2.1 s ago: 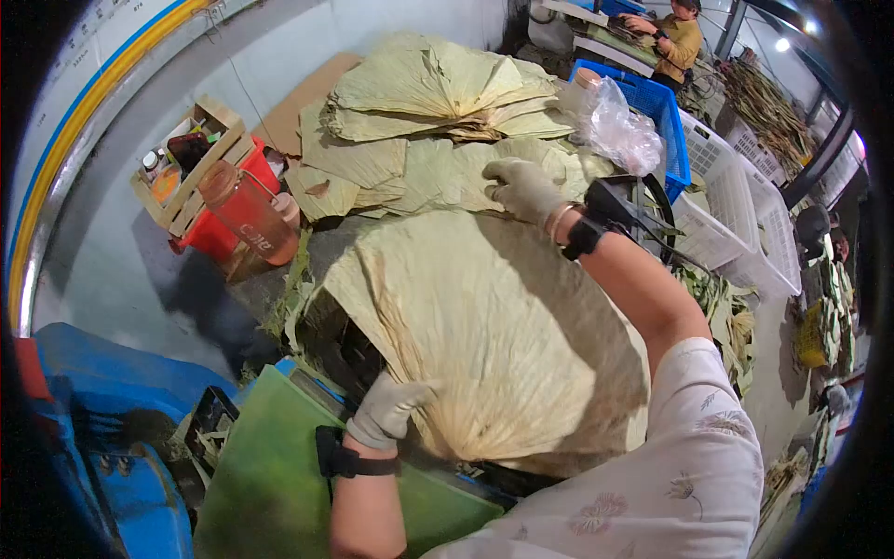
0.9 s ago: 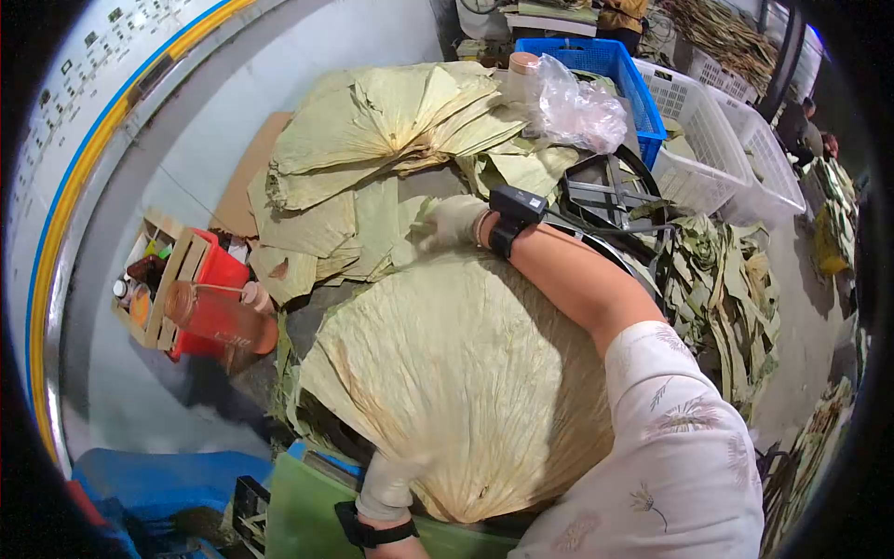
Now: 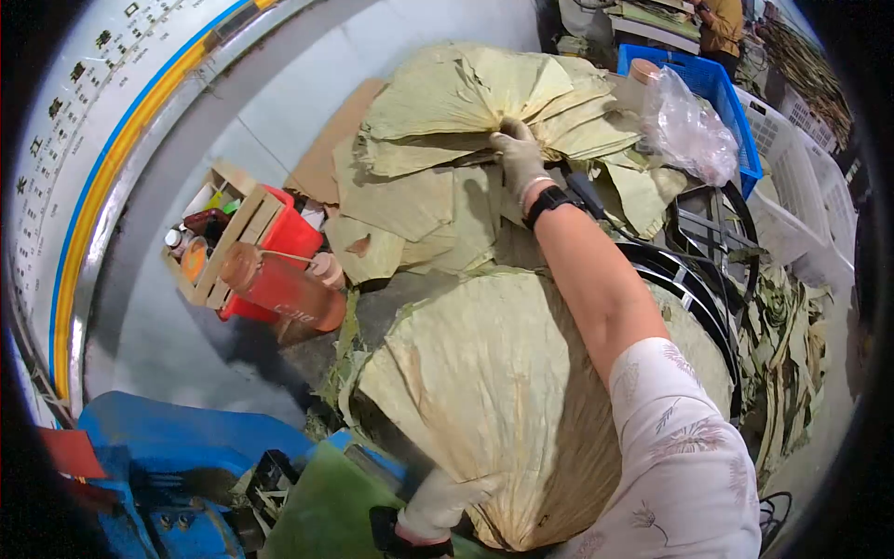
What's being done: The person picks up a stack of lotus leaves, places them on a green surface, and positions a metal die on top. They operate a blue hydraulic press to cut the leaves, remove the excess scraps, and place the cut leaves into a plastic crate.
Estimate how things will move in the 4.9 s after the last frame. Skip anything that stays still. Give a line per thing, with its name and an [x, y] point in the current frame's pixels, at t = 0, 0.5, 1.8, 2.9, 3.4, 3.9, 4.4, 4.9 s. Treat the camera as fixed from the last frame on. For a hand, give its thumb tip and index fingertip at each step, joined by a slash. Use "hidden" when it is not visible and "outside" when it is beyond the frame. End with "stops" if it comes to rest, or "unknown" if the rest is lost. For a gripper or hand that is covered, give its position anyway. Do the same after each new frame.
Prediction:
stack of lotus leaves: [503, 402] [494, 399] [484, 402] [489, 396] [486, 403] [476, 400] [487, 405] [540, 442]
folded lotus leaf: [461, 92] [465, 90] [489, 91] [359, 63] [552, 103] stops
left hand: [497, 482]/[506, 456] [486, 485]/[501, 466] [493, 475]/[498, 446] [491, 477]/[495, 442] [492, 475]/[496, 441] [487, 472]/[496, 442] [496, 472]/[504, 439] [487, 476]/[495, 445]
right hand: [488, 133]/[495, 117] [471, 129]/[480, 107] [466, 151]/[456, 144] [471, 102]/[476, 80] [496, 120]/[503, 111] [461, 161]/[477, 155] [411, 161]/[420, 155] [263, 439]/[267, 357]

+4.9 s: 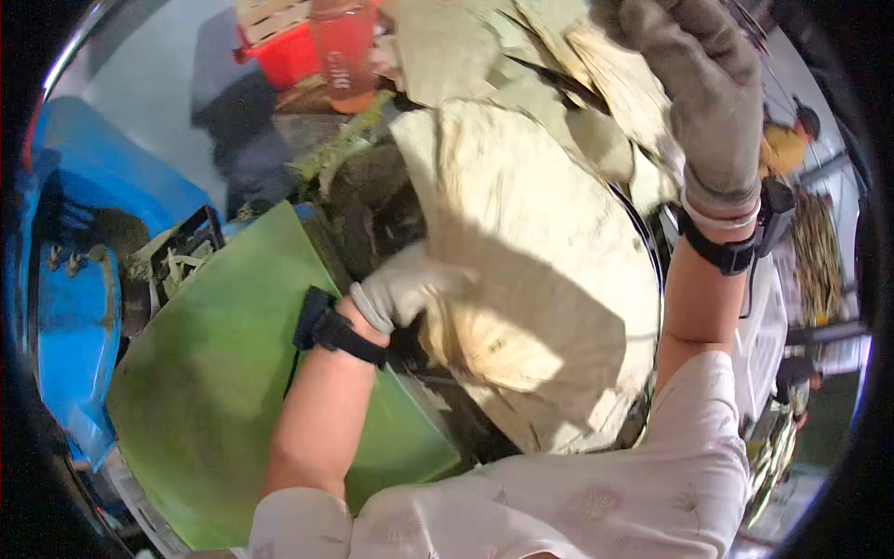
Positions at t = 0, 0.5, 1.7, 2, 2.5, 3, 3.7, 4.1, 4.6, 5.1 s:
stack of lotus leaves: [531, 273] [551, 315] hidden hidden hidden hidden [162, 549] outside [215, 543] [216, 492]
left hand: [471, 286]/[481, 264] [451, 337]/[470, 313] outside/[150, 533] outside unknown
right hand: [644, 8]/outside [502, 536]/[480, 490] outside/[225, 558] outside/[234, 548] outside outside outside/[293, 543] outside/[301, 551] [334, 557]/[328, 540] [284, 476]/[278, 457]

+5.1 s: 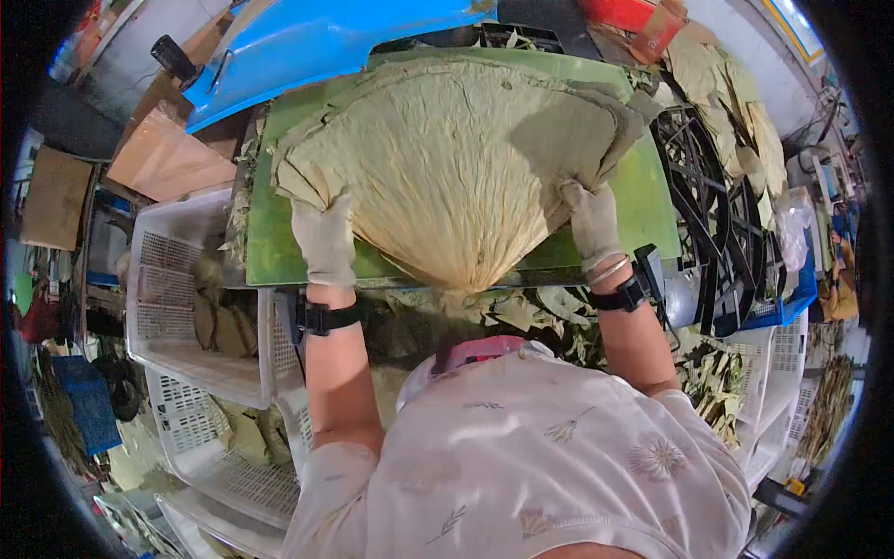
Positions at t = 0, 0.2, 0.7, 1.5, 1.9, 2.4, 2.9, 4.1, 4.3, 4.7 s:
left hand: [350, 187]/[313, 167] [336, 184]/[278, 175] [357, 189]/[366, 160] [358, 188]/[363, 158] [338, 188]/[339, 160] [318, 196]/[311, 171] [313, 195]/[302, 177] [407, 169]/[379, 136] [522, 264]/[510, 212] [510, 272]/[496, 222]
right hand: [564, 184]/[562, 172] [560, 181]/[563, 166] [623, 160]/[655, 139] [606, 140]/[614, 142] [611, 147]/[621, 153] [605, 143]/[600, 116] [550, 132]/[578, 125] [552, 131]/[578, 116] [551, 133]/[578, 115] [581, 125]/[599, 115]

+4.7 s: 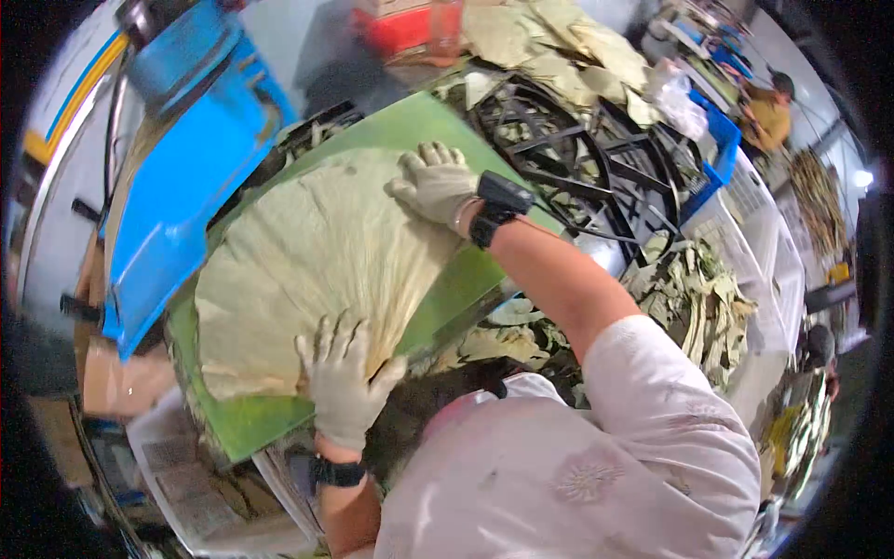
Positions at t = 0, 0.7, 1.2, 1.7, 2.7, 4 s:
fan-shaped metal die: [534, 137] [531, 130] [379, 199] [285, 294] [290, 288] [290, 288]
blue press swing arm: [182, 203] [182, 203] [182, 203] [182, 203] [182, 203] [180, 258]
left hand: [397, 359]/[363, 325] [400, 359]/[365, 324] [396, 362]/[364, 329] [397, 368]/[366, 340] [162, 406]/[161, 398] [119, 376]/[108, 374]
right hand: [396, 185]/[413, 158] [554, 151]/[558, 149] [423, 193]/[421, 178] [304, 275]/[303, 263] [544, 184]/[552, 172] [395, 213]/[395, 192]

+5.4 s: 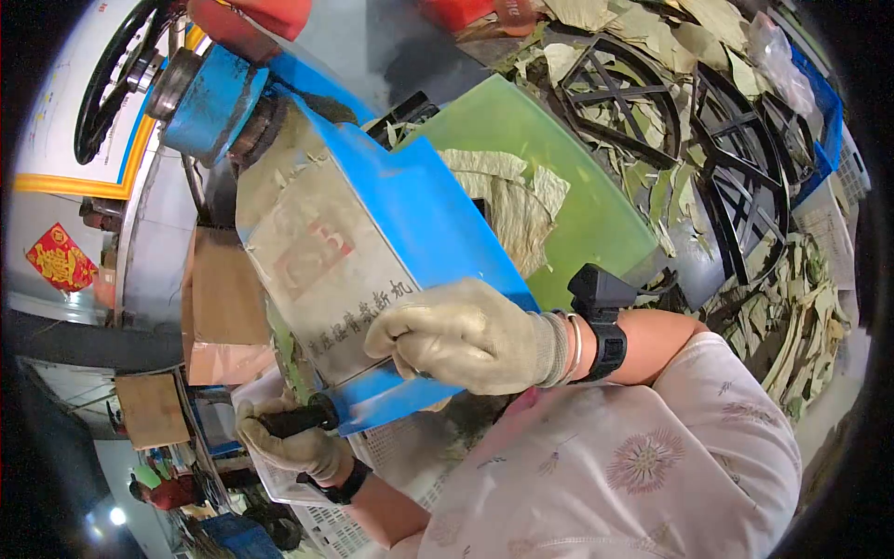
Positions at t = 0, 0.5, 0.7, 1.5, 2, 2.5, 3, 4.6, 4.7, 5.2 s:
small rectangular metal die: hidden [472, 234] [472, 234] [472, 234] [472, 234] [472, 234] [475, 239] [638, 206] [638, 206] hidden
blue press swing arm: [370, 259] [345, 266] [316, 271] [262, 231] stops
lotus leaf offcuts: hidden hidden hidden hidden [287, 335] [665, 165] [792, 330] stops
rectangular cut leaf pieces: hidden hidden hidden hidden hidden [467, 235] [467, 235] [478, 354] [467, 377] [159, 464]
left hand: [261, 414]/[246, 400] [230, 439]/[247, 401] [195, 382]/[204, 373] [340, 385]/[320, 371] [290, 384]/[260, 366] [486, 301]/[470, 287] [493, 313]/[478, 275] [497, 392]/[502, 380] [494, 391]/[498, 376] [181, 449]/[171, 451]
right hand: [404, 354]/[385, 352] [368, 400]/[352, 379] [335, 432]/[291, 381] [406, 325]/[373, 294] [360, 394]/[343, 341] [757, 295]/[730, 257] [713, 259]/[739, 217] [467, 343]/[449, 299] [474, 374]/[451, 334] [533, 263]/[530, 230]

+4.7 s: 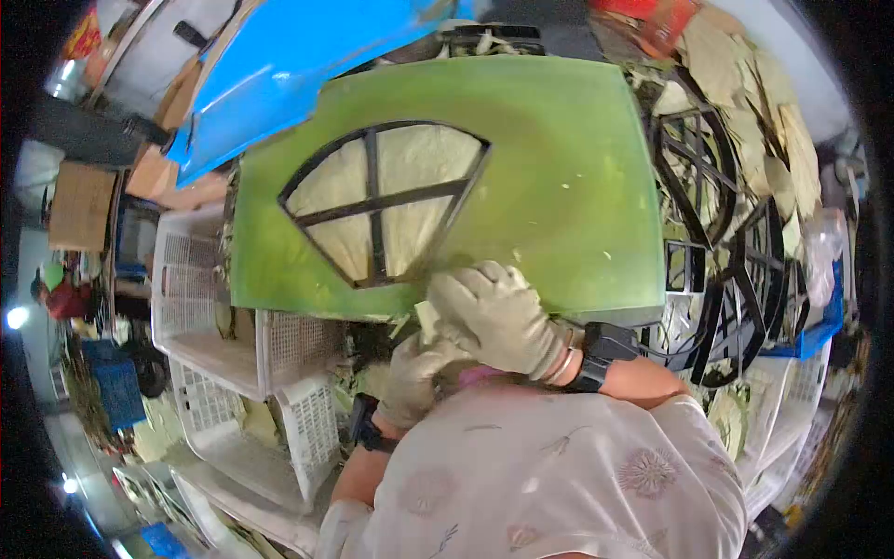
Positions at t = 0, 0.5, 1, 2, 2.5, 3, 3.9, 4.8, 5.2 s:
stack of lotus leaves: [381, 200] [381, 200] [381, 200] [381, 200] [381, 200] [337, 256] [261, 286] [244, 443] [268, 450]
fan-shaped metal die: [377, 203] [377, 203] [352, 205] [691, 175] [695, 168] [634, 201] hidden hidden hidden
rectangular cut leaf pieces: [436, 321] [56, 279] hidden hidden hidden hidden hidden hidden hidden
left hand: [457, 351]/[465, 336] [83, 267]/[72, 267] [157, 181]/[159, 170] [321, 282]/[302, 257] [329, 278]/[304, 249] [290, 330]/[263, 315] [281, 339]/[275, 299] [249, 443]/[249, 439] [269, 416]/[268, 413]
right hand: [451, 324]/[451, 270] [580, 252]/[593, 219] [408, 228]/[411, 190] [676, 205]/[685, 204] [673, 181]/[693, 170] [382, 220]/[385, 173] [354, 213]/[367, 172] [233, 291]/[231, 267] [208, 306]/[202, 284]

